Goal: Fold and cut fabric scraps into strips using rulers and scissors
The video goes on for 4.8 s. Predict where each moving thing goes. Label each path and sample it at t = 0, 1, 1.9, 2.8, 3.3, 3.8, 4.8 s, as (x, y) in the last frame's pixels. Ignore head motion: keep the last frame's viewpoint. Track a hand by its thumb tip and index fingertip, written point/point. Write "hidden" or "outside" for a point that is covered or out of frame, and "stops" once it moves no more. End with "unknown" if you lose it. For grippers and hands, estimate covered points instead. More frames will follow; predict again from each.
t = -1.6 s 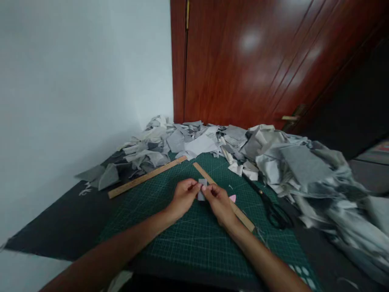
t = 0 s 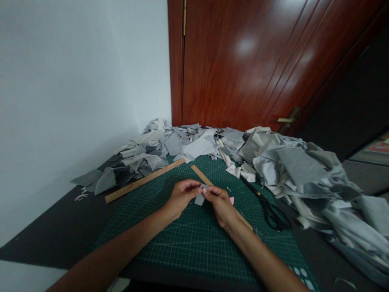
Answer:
left hand: (204, 189)/(202, 186) (203, 187)/(199, 188) (203, 190)/(199, 192) (205, 188)/(200, 192) (201, 188)/(194, 189) (201, 183)/(201, 182) (204, 189)/(204, 194)
right hand: (202, 189)/(200, 191) (203, 189)/(203, 194) (203, 191)/(203, 197) (205, 189)/(202, 193) (203, 198)/(192, 194) (200, 190)/(199, 193) (205, 186)/(202, 190)

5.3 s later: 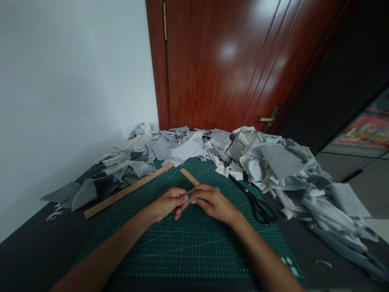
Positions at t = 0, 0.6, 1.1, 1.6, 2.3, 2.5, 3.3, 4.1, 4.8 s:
small folded grey fabric piece: (190, 195) (186, 203) (189, 198) (192, 194) (191, 195) (197, 198) hidden hidden hidden
long grey fabric strip: (161, 148) (161, 148) (161, 148) (161, 148) (161, 148) (161, 148) (161, 148) (161, 148) (170, 161)
left hand: (192, 195)/(187, 205) (192, 198)/(191, 209) (192, 193)/(188, 207) (191, 197)/(189, 202) (191, 194)/(191, 200) (196, 199)/(199, 200) (177, 178)/(180, 178) (167, 163)/(158, 157) (173, 177)/(170, 165)
right hand: (194, 201)/(187, 204) (190, 198)/(190, 202) (193, 194)/(193, 197) (193, 193)/(191, 190) (195, 196)/(187, 197) (202, 197)/(196, 200) (228, 184)/(226, 181) (200, 195)/(196, 191) (204, 192)/(199, 190)

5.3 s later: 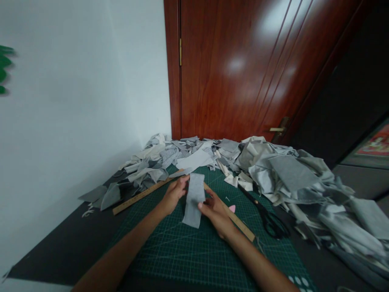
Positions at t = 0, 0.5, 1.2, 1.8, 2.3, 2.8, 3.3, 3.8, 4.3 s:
long grey fabric strip: (194, 200) (210, 197) (201, 218) (201, 199) (206, 193) (197, 208) (199, 223) (203, 237) (203, 237)
left hand: (185, 180)/(194, 178) (177, 187)/(184, 187) (188, 219)/(189, 206) (188, 193)/(190, 188) (189, 192)/(189, 196) (161, 194)/(162, 195) (182, 193)/(179, 197) (157, 231)/(158, 209) (100, 282)/(103, 243)
right hand: (199, 207)/(201, 192) (220, 192)/(223, 197) (217, 216)/(220, 217) (214, 195)/(216, 194) (220, 196)/(222, 190) (212, 202)/(211, 203) (209, 219)/(212, 220) (207, 218)/(210, 217) (217, 200)/(216, 199)

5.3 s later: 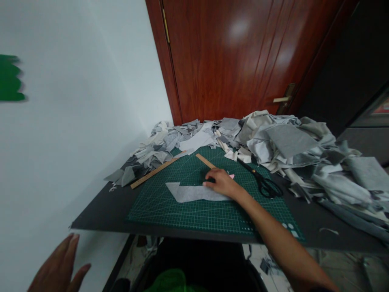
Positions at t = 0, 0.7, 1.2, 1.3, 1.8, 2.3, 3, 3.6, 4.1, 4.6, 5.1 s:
short wooden ruler: (214, 168) (219, 175) (197, 190) (195, 194) (199, 197) (199, 198) (202, 198) (203, 201) (201, 203) (199, 204) (198, 203)
pink tailor's chalk: (232, 176) (232, 176) (232, 176) (232, 176) (229, 175) (219, 173) (213, 189) (212, 193) hidden hidden hidden
left hand: (90, 263)/(84, 239) (208, 216)/(202, 192) (203, 212)/(198, 195) (202, 211)/(199, 193) (203, 208)/(203, 193) (204, 215)/(204, 206) (202, 213)/(201, 207) (196, 207)/(198, 198) (196, 208)/(197, 201) stops
right hand: (206, 181)/(207, 178) (219, 176)/(219, 175) (201, 193)/(198, 194) (200, 197)/(197, 199) (229, 177)/(230, 175) (218, 173)/(217, 174) (209, 200)/(210, 198) (209, 204)/(210, 201) (208, 205)/(211, 202) stops

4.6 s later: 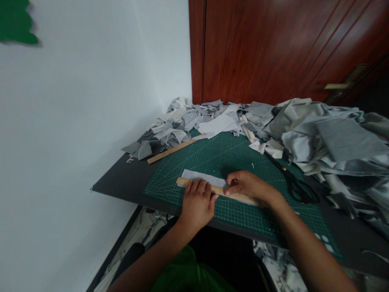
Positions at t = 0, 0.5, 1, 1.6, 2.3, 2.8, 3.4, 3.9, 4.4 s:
right hand: (225, 193)/(230, 191) (225, 193)/(232, 191) (232, 191)/(232, 190) (237, 192)/(234, 188) (237, 192)/(236, 188) (237, 191)/(235, 186) (236, 195)/(235, 192) stops

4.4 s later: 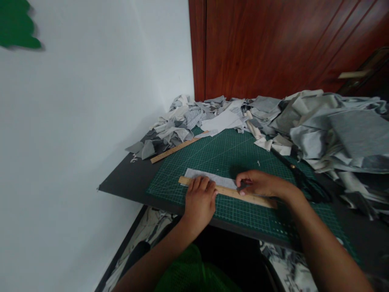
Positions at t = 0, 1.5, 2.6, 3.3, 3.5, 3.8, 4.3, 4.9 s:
long grey fabric strip: (223, 182) (223, 182) (227, 170) (217, 171) (223, 177) stops
short wooden ruler: (226, 191) (220, 177) (236, 160) (230, 166) (220, 176) (217, 182) (218, 183) (222, 184)
left hand: (214, 191)/(216, 187) (231, 213)/(226, 191) (223, 206)/(211, 198) (232, 221)/(224, 183) (237, 232)/(227, 194) (217, 187)/(218, 175) (212, 181)/(219, 169) (216, 183)/(219, 177)
right hand: (240, 193)/(238, 191) (234, 180)/(239, 180) (235, 169)/(239, 170) (228, 175)/(235, 174) (222, 181)/(229, 183) (227, 183)/(232, 187) (229, 186)/(234, 189) (236, 194)/(237, 191)

